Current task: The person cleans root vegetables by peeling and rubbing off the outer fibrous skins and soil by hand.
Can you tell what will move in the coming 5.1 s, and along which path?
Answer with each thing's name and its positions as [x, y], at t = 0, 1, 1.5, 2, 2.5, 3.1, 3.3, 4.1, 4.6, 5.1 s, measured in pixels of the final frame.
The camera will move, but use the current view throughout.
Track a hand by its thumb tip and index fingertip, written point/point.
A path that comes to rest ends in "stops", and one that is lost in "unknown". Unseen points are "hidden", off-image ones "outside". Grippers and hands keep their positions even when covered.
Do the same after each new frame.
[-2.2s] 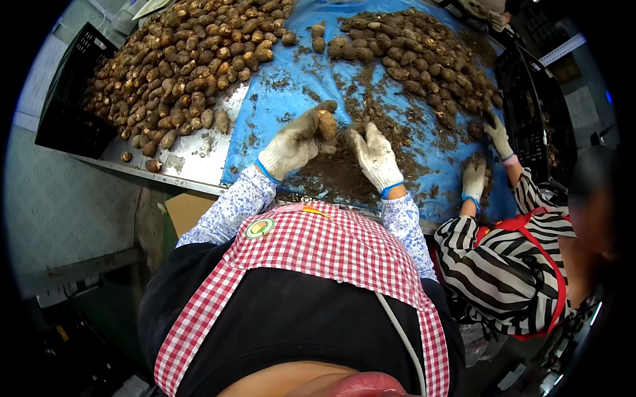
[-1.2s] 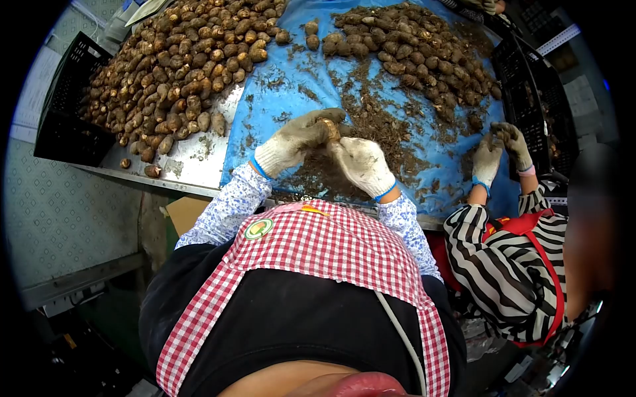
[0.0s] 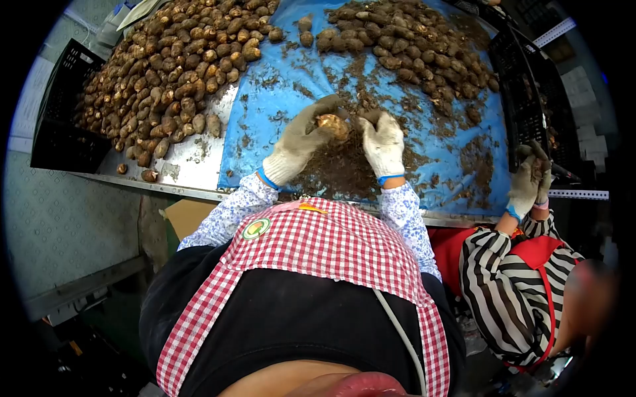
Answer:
brown taro root: [333, 127] [329, 131] [323, 126] [195, 79] hidden hidden hidden hidden hidden hidden
muddy taro root: hidden hidden hidden hidden [382, 64] [483, 66] hidden hidden hidden hidden
left hand: [335, 133]/[332, 101] [334, 139]/[328, 100] [325, 136]/[317, 94] [210, 76]/[201, 69] [267, 74]/[271, 66] [313, 97]/[320, 95] [311, 97]/[320, 96] [307, 97]/[312, 98] [352, 56]/[358, 59] [346, 74]/[350, 75]
right hand: [362, 121]/[367, 121] [350, 129]/[349, 121] [345, 121]/[350, 118] [382, 100]/[393, 110] [384, 70]/[392, 62] [492, 79]/[484, 69] [510, 66]/[508, 58] [455, 52]/[467, 65] [371, 90]/[377, 69] [394, 22]/[396, 16]

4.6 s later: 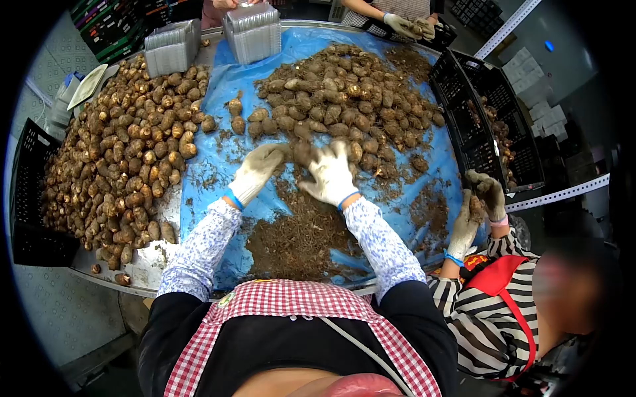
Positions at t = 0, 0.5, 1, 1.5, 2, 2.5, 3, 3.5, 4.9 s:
oblong brown taro root: hidden hidden [312, 146] [278, 219] [283, 232] [287, 243] [285, 237] [283, 239] [281, 232]
left hand: [279, 154]/[286, 152] [275, 177]/[281, 173] [275, 181]/[284, 174] [263, 206]/[282, 220] [283, 233]/[290, 213] [285, 230]/[287, 206] [266, 232]/[275, 221] [265, 231]/[280, 223] [262, 227]/[279, 226]
right hand: [304, 180]/[308, 153] [322, 88]/[324, 79] [312, 152]/[329, 131] [280, 220]/[284, 206] [289, 221]/[289, 218] [291, 224]/[280, 233] [278, 241]/[283, 233] [297, 238]/[302, 228] [280, 246]/[286, 239]

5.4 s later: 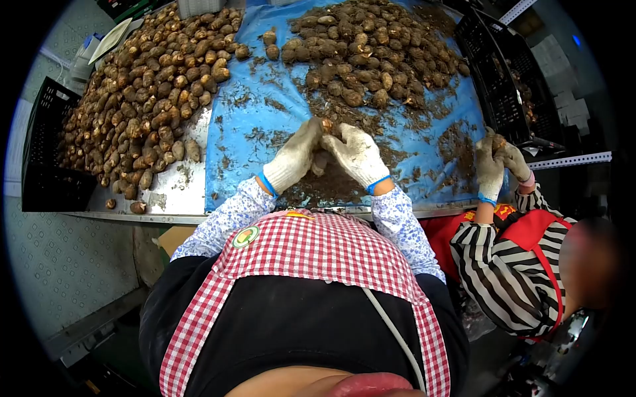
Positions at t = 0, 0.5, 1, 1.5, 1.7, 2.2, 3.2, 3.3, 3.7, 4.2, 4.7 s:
oblong brown taro root: [327, 127] [325, 127] [325, 126] [323, 122] [321, 125] [324, 120] [306, 117] [317, 120] [312, 131] [318, 122] [334, 121]
left hand: [309, 119]/[326, 131] [311, 117]/[334, 118] [311, 110]/[344, 116] [308, 120]/[330, 112] [308, 127]/[323, 113] [308, 117]/[323, 109] [286, 107]/[311, 100] [303, 109]/[324, 102] [321, 126]/[326, 128] [303, 101]/[326, 101] [321, 111]/[332, 98]
right hand: [327, 138]/[335, 138] [351, 139]/[355, 134] [357, 135]/[360, 136] [334, 129]/[344, 125] [326, 136]/[334, 136] [320, 134]/[338, 134] [349, 136]/[354, 132] [333, 141]/[346, 136] [313, 157]/[329, 155] [346, 128]/[347, 120] [369, 121]/[368, 122]

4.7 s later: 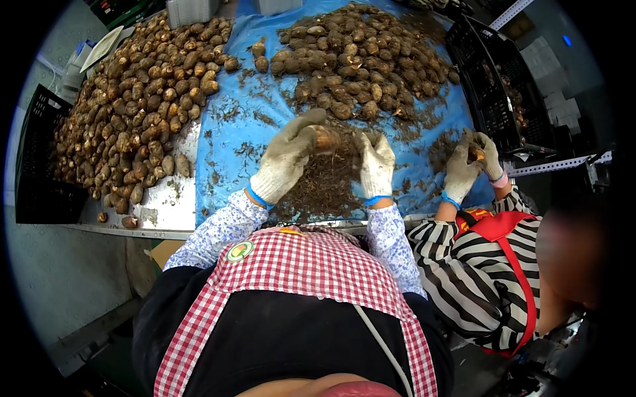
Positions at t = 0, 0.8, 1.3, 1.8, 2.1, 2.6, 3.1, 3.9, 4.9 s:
oblong brown taro root: [324, 140] [326, 143] [330, 142] [330, 143] [320, 127] [330, 137] [320, 133] [310, 129] [196, 120]
left hand: [311, 130]/[322, 116] [328, 148]/[326, 128] [313, 131]/[332, 130] [333, 149]/[327, 129] [317, 126]/[316, 108] [312, 125]/[319, 108] [306, 128]/[308, 109] [292, 131]/[303, 112] [187, 110]/[193, 105]
right hand: [359, 137]/[358, 138] [346, 139]/[345, 131] [339, 146]/[343, 129] [352, 128]/[344, 131] [331, 144]/[334, 120] [325, 145]/[331, 125] [326, 139]/[329, 125] [318, 136]/[323, 118] [371, 144]/[385, 128]

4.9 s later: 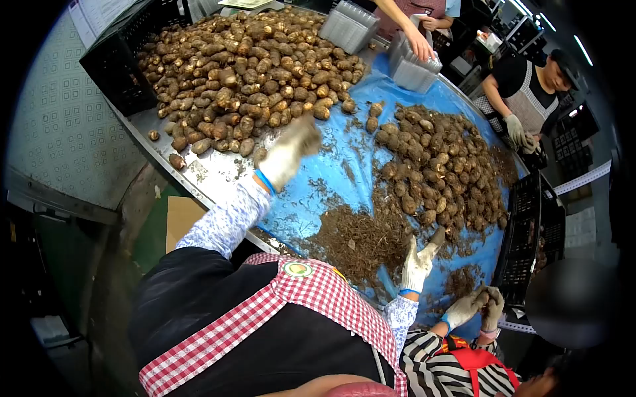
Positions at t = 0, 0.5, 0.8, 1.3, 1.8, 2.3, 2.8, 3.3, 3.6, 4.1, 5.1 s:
left hand: [313, 127]/[314, 123] [361, 203]/[366, 205] [346, 213]/[351, 213] [392, 236]/[396, 233] [285, 218]/[289, 204] [281, 216]/[282, 204] [280, 219]/[278, 212] [275, 217]/[273, 201] [278, 216]/[280, 200] [280, 214]/[282, 206] [287, 225]/[290, 215]
right hand: [414, 244]/[432, 238] [436, 257]/[433, 253] [426, 273]/[424, 269] [432, 259]/[430, 255] [406, 287]/[408, 284] [407, 284]/[407, 283] [408, 285]/[411, 285] [407, 285]/[407, 283] [411, 286]/[411, 286] stops

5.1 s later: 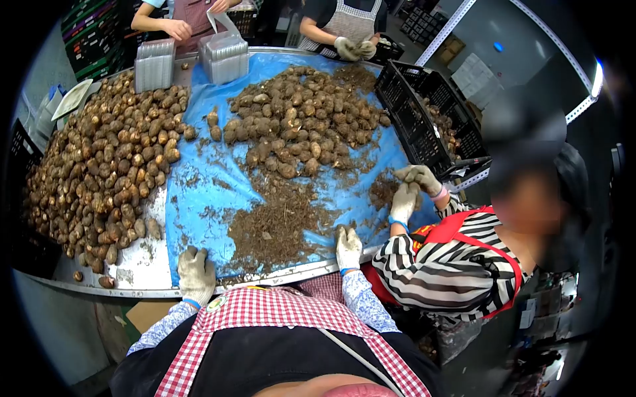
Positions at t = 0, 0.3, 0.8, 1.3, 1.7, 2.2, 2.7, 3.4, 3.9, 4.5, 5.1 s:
left hand: [206, 262]/[203, 253] [206, 262]/[203, 253] [206, 262]/[204, 253] [210, 237]/[210, 231] [273, 231]/[278, 228] [282, 223]/[286, 224] [271, 225]/[277, 224] [257, 192]/[264, 193] [276, 202]/[284, 206] [357, 174]/[361, 184] [299, 210]/[305, 215]
right hand: [342, 229]/[343, 230] [340, 229]/[343, 235] [341, 228]/[343, 233] [352, 230]/[354, 224] [330, 210]/[336, 207] [324, 206]/[324, 197] [317, 202]/[319, 199] [289, 171]/[297, 167] [308, 170]/[317, 164] [358, 163]/[363, 161] [348, 169]/[352, 167]

